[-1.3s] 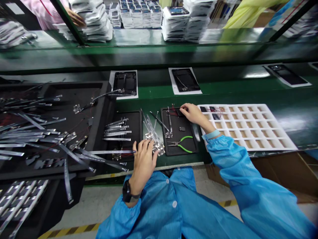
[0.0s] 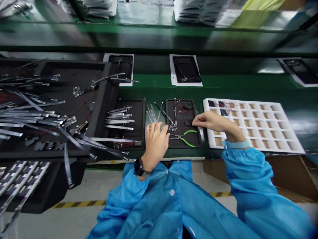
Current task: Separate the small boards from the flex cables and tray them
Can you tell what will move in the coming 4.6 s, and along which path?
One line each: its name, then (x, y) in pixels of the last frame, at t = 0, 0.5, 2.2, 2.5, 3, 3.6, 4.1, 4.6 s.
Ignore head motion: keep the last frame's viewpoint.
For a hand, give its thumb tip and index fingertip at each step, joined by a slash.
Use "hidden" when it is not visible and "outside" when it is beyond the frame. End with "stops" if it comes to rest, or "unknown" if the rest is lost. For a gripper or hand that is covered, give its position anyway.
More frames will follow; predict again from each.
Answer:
flex cable with small board: hidden hidden hidden hidden hidden hidden (144, 118) (163, 122)
left hand: (167, 133)/(167, 128) (171, 127)/(170, 128) (167, 127)/(168, 125) (168, 130)/(166, 125) (150, 134)/(152, 128) (154, 137)/(157, 135) (158, 135)/(158, 136) (161, 136)/(166, 137)
right hand: (191, 125)/(194, 126) (194, 120)/(194, 123) (190, 122)/(191, 121) (189, 123)/(190, 124) (187, 126)/(187, 128) (175, 134)/(176, 137) (167, 137)/(167, 139) (166, 137)/(167, 140)

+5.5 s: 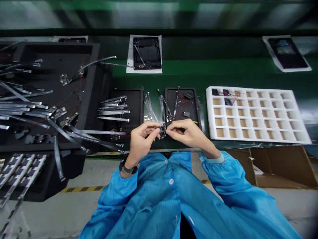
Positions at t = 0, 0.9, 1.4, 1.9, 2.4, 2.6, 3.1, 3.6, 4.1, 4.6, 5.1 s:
flex cable with small board: (162, 116) (163, 117) (163, 117) (163, 119) (163, 118) (163, 118) (163, 118) (179, 98) (177, 102) (176, 103) (173, 104)
left hand: (161, 129)/(160, 127) (163, 133)/(163, 131) (163, 133)/(164, 132) (163, 134)/(164, 133) (163, 136)/(164, 135) (164, 136)/(164, 135) (164, 134)/(165, 133) (172, 116)/(176, 116) (170, 115)/(174, 115) (169, 119)/(172, 115) (169, 121)/(171, 118)
right hand: (167, 133)/(168, 137) (168, 136)/(169, 139) (168, 137)/(169, 139) (166, 136)/(168, 138) (166, 139)/(168, 140) (166, 139)/(168, 140) (168, 139)/(169, 138) (190, 120)/(188, 116) (186, 111)/(185, 111) (187, 117)/(184, 112) (188, 117)/(184, 114)

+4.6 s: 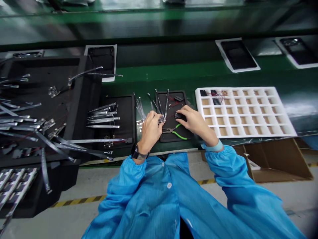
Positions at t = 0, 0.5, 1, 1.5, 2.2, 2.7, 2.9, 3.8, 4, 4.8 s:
left hand: (161, 122)/(163, 117) (161, 124)/(162, 120) (161, 124)/(162, 120) (161, 124)/(162, 120) (161, 124)/(162, 120) (164, 123)/(163, 115) (174, 120)/(175, 117) stops

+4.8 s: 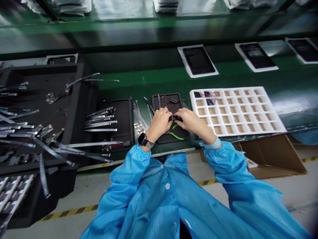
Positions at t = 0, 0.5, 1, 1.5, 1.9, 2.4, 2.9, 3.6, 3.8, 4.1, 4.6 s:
long flex cable with board and wires: (70, 85) (70, 85) (70, 85) (70, 85) (70, 85) (70, 85) (70, 85) (44, 90) (31, 86) outside (103, 35)
left hand: (172, 121)/(172, 118) (171, 122)/(171, 118) (171, 121)/(172, 118) (172, 121)/(173, 117) (172, 121)/(171, 116) (151, 224)/(158, 197) (23, 108)/(33, 98) (40, 95)/(22, 88) (27, 91)/(1, 81) (2, 78)/outside (101, 34)/(99, 23)
right hand: (176, 120)/(173, 117) (178, 120)/(174, 118) (182, 120)/(174, 117) (179, 120)/(174, 116) (181, 112)/(177, 109) (160, 94)/(159, 93) (82, 114)/(83, 118) (67, 111)/(70, 105) (61, 107)/(67, 105) (54, 94)/(59, 96) (129, 86)/(129, 83)

